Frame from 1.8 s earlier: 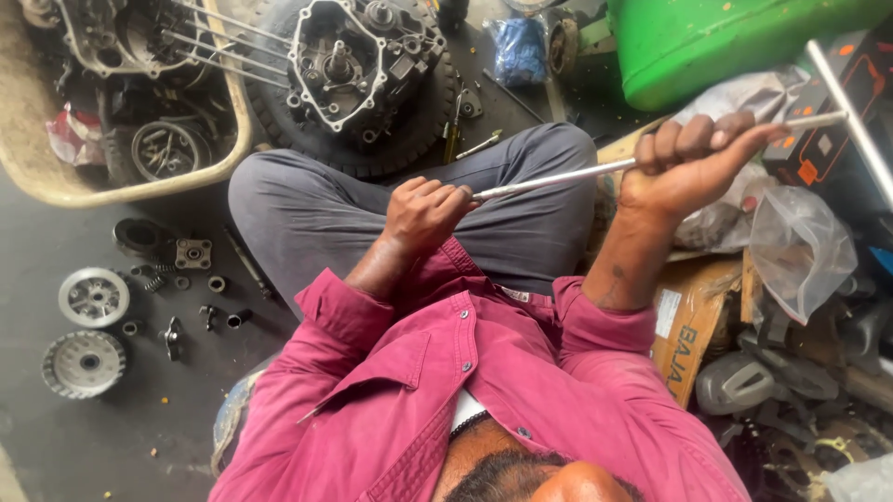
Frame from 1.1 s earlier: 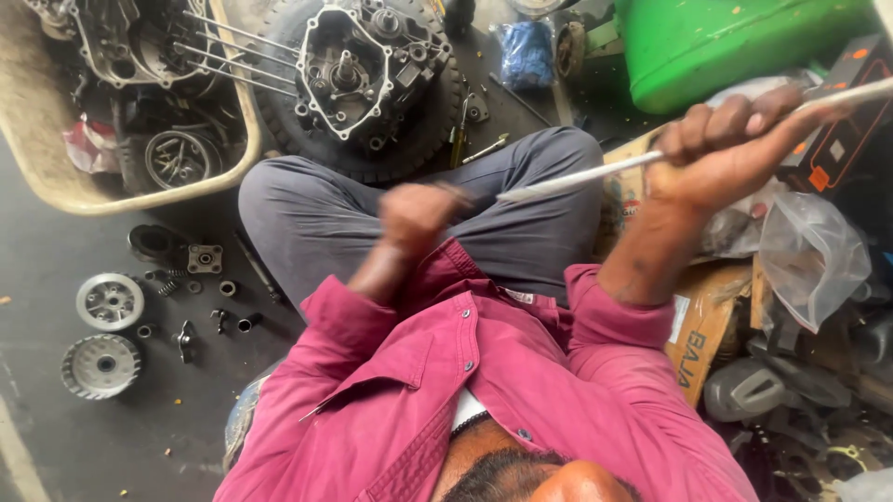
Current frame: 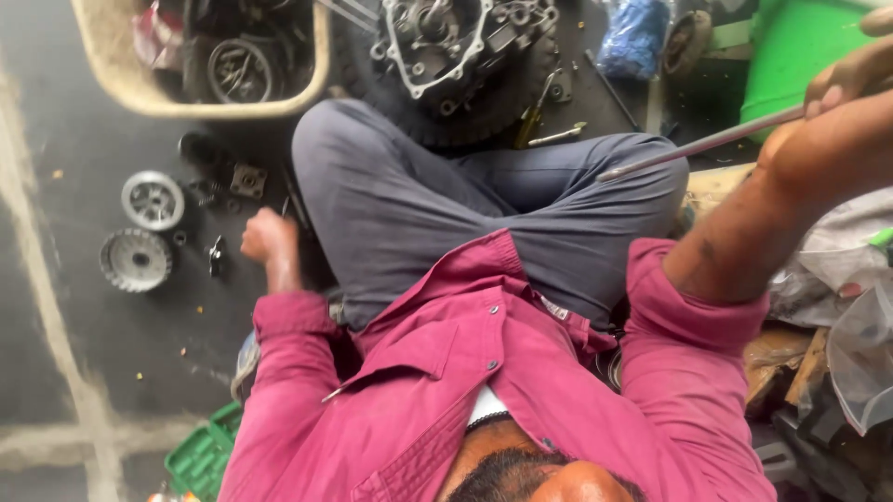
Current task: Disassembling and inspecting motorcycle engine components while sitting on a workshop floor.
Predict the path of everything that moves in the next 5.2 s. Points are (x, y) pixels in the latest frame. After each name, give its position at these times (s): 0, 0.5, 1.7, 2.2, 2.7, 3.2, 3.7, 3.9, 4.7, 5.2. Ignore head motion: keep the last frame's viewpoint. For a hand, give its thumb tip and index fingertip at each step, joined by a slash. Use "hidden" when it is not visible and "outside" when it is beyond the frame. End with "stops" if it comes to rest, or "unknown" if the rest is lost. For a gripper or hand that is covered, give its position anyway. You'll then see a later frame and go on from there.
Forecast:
metal T-handle socket wrench: (774, 120) outside outside outside outside outside outside outside outside outside
left hand: (280, 216)/(271, 217) (357, 17)/outside outside stops
right hand: (883, 63)/(847, 73) outside outside outside outside outside outside outside outside outside

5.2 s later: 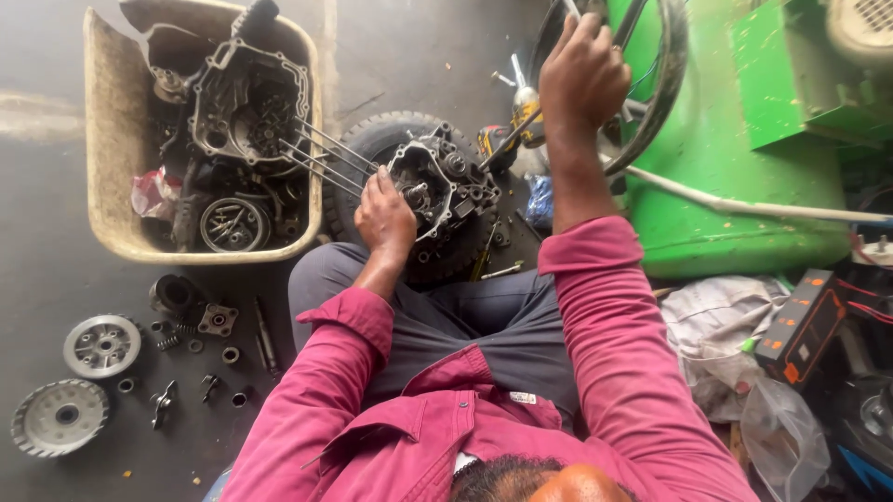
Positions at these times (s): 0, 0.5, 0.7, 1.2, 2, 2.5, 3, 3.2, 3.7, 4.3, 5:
metal T-handle socket wrench: (543, 109) (538, 111) (550, 107) (547, 105) (566, 121) (553, 112) (549, 116) (551, 116) (552, 111) (550, 106) (558, 111)
right hand: (575, 16)/(588, 28) (561, 18)/(574, 31) (540, 80)/(564, 76) (584, 33)/(574, 61) (646, 67)/(613, 88) (609, 71)/(594, 71) (576, 77)/(585, 59) (586, 69)/(588, 52) (586, 73)/(572, 60) (570, 71)/(560, 69) (582, 87)/(568, 78)

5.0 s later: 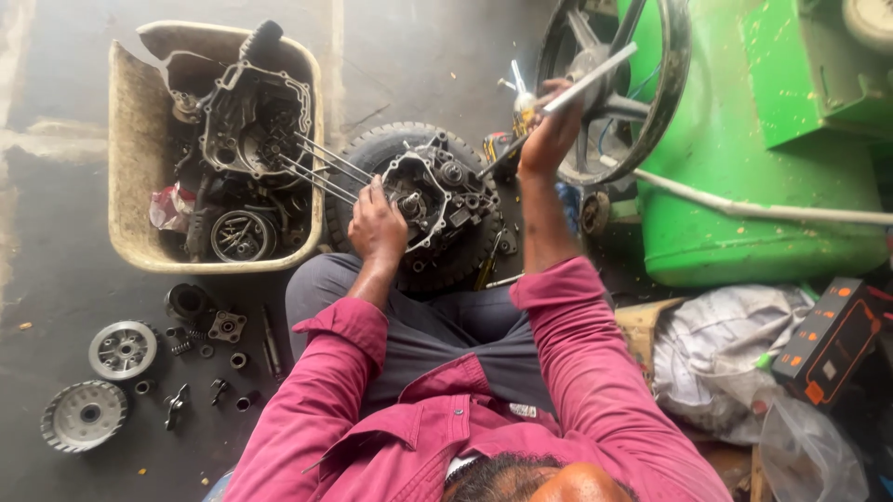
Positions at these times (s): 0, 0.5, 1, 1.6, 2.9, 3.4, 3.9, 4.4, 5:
metal T-handle socket wrench: (541, 123) (538, 110) (528, 112) (548, 121) (532, 114) (533, 110) (522, 110) (524, 119) (531, 107)
right hand: (564, 98)/(550, 90) (538, 70)/(546, 90) (516, 80)/(529, 91) (593, 82)/(577, 84) (549, 62)/(531, 65) (592, 39)/(568, 25) (518, 52)/(503, 35) (531, 74)/(517, 81) (554, 45)/(523, 36)

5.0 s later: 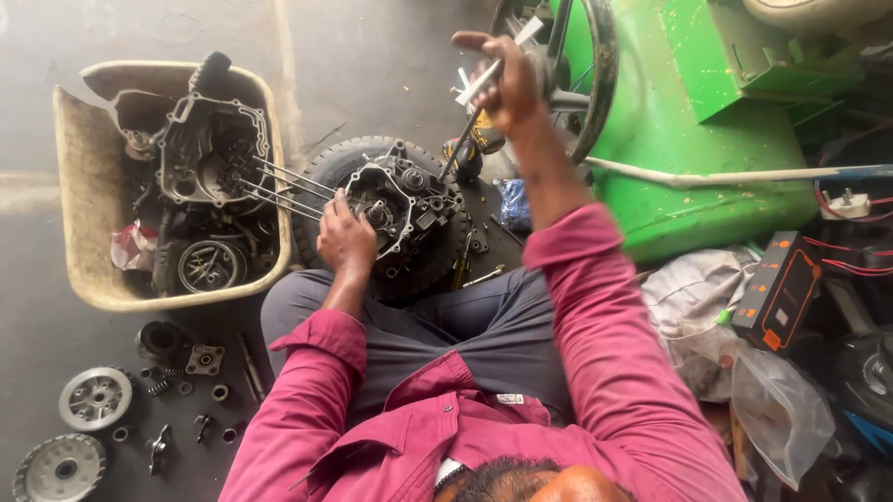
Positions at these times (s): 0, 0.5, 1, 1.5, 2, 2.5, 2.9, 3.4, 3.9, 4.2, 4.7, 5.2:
metal T-handle socket wrench: (479, 109) (476, 118) (500, 129) (476, 124) (487, 115) (487, 107) (485, 109) (485, 105) (478, 109) (480, 112) (484, 115) (489, 116)
right hand: (491, 47)/(461, 42) (471, 47)/(465, 43) (495, 78)/(465, 78) (512, 55)/(496, 77) (518, 72)/(518, 43) (516, 75)/(514, 65) (502, 76)/(504, 71) (500, 75)/(500, 67) (504, 83)/(489, 86) (491, 86)/(498, 86) (497, 87)/(497, 83) (507, 88)/(501, 82)

